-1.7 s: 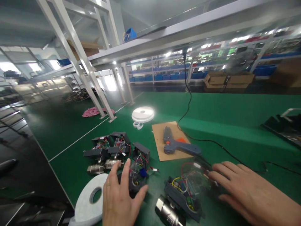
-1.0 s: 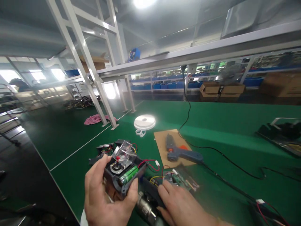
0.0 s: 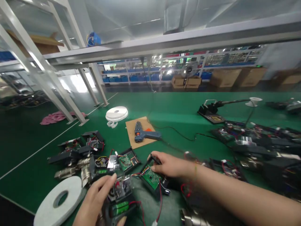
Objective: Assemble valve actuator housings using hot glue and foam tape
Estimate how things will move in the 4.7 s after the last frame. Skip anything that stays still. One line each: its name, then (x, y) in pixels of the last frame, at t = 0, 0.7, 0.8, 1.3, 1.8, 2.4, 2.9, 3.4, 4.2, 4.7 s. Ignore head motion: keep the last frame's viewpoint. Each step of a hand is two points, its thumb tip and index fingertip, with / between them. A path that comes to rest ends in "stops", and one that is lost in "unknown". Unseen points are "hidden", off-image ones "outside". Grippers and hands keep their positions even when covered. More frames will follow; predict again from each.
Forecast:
dark valve actuator with wired circuit-board lid: (120, 199) (127, 188) (127, 187) (119, 188) (125, 185) (125, 185) (126, 185) (126, 186) (126, 187) (129, 191)
white foam tape roll: (60, 200) (60, 200) (60, 200) (60, 200) (60, 200) (60, 200) (60, 197) (62, 199) (59, 201) (137, 165)
right hand: (150, 171)/(148, 165) (167, 173)/(166, 166) (171, 181)/(167, 172) (167, 190)/(159, 196) (164, 182)/(158, 183) (163, 208)/(155, 207) (160, 192)/(153, 185) unknown

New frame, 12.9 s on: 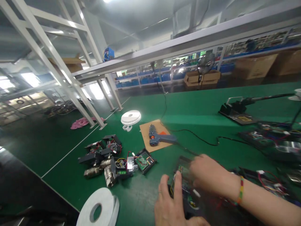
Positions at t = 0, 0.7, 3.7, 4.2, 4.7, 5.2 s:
dark valve actuator with wired circuit-board lid: (184, 198) (184, 191) stops
dark valve actuator with wired circuit-board lid: (110, 149) (110, 149) (136, 182) (138, 171) (136, 170) (136, 168)
left hand: (209, 225)/(175, 173) (100, 172)/(95, 157) unknown

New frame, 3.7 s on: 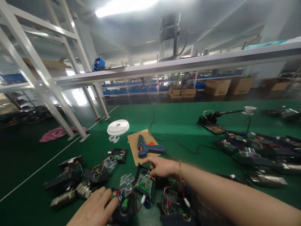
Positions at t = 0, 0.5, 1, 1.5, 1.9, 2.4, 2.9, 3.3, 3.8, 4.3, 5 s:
dark valve actuator with wired circuit-board lid: (122, 203) (124, 190) (123, 189) (124, 186) (119, 187) (120, 188) (121, 189) (123, 189) (118, 189) (121, 186) (120, 186)
white foam tape roll: outside outside outside outside outside outside outside (97, 216) (139, 170) (140, 168) (141, 169)
right hand: (145, 175)/(143, 169) (154, 180)/(152, 176) (160, 208)/(144, 204) (148, 193)/(147, 195) (145, 187)/(143, 190) (146, 187)/(143, 186) (147, 184)/(142, 182) (150, 178)/(149, 177) (158, 171)/(156, 170) (158, 174)/(155, 173) (157, 171)/(154, 171)

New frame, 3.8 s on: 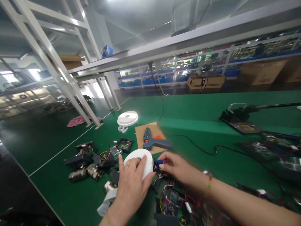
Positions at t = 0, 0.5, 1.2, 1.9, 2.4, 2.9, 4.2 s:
dark valve actuator with wired circuit-board lid: (118, 176) (120, 175) (120, 175) (122, 176) (124, 177) stops
white foam tape roll: (138, 163) (142, 160) (142, 161) (126, 167) (92, 189) (74, 200) (74, 200)
left hand: (149, 171)/(147, 157) (148, 171)/(147, 156) (150, 170)/(149, 154) (134, 181)/(127, 163) unknown
right hand: (160, 167)/(159, 165) (159, 170)/(156, 169) (159, 167)/(155, 166) (158, 159)/(161, 163) (155, 164)/(149, 165) (154, 164)/(147, 164) (157, 182)/(154, 188)

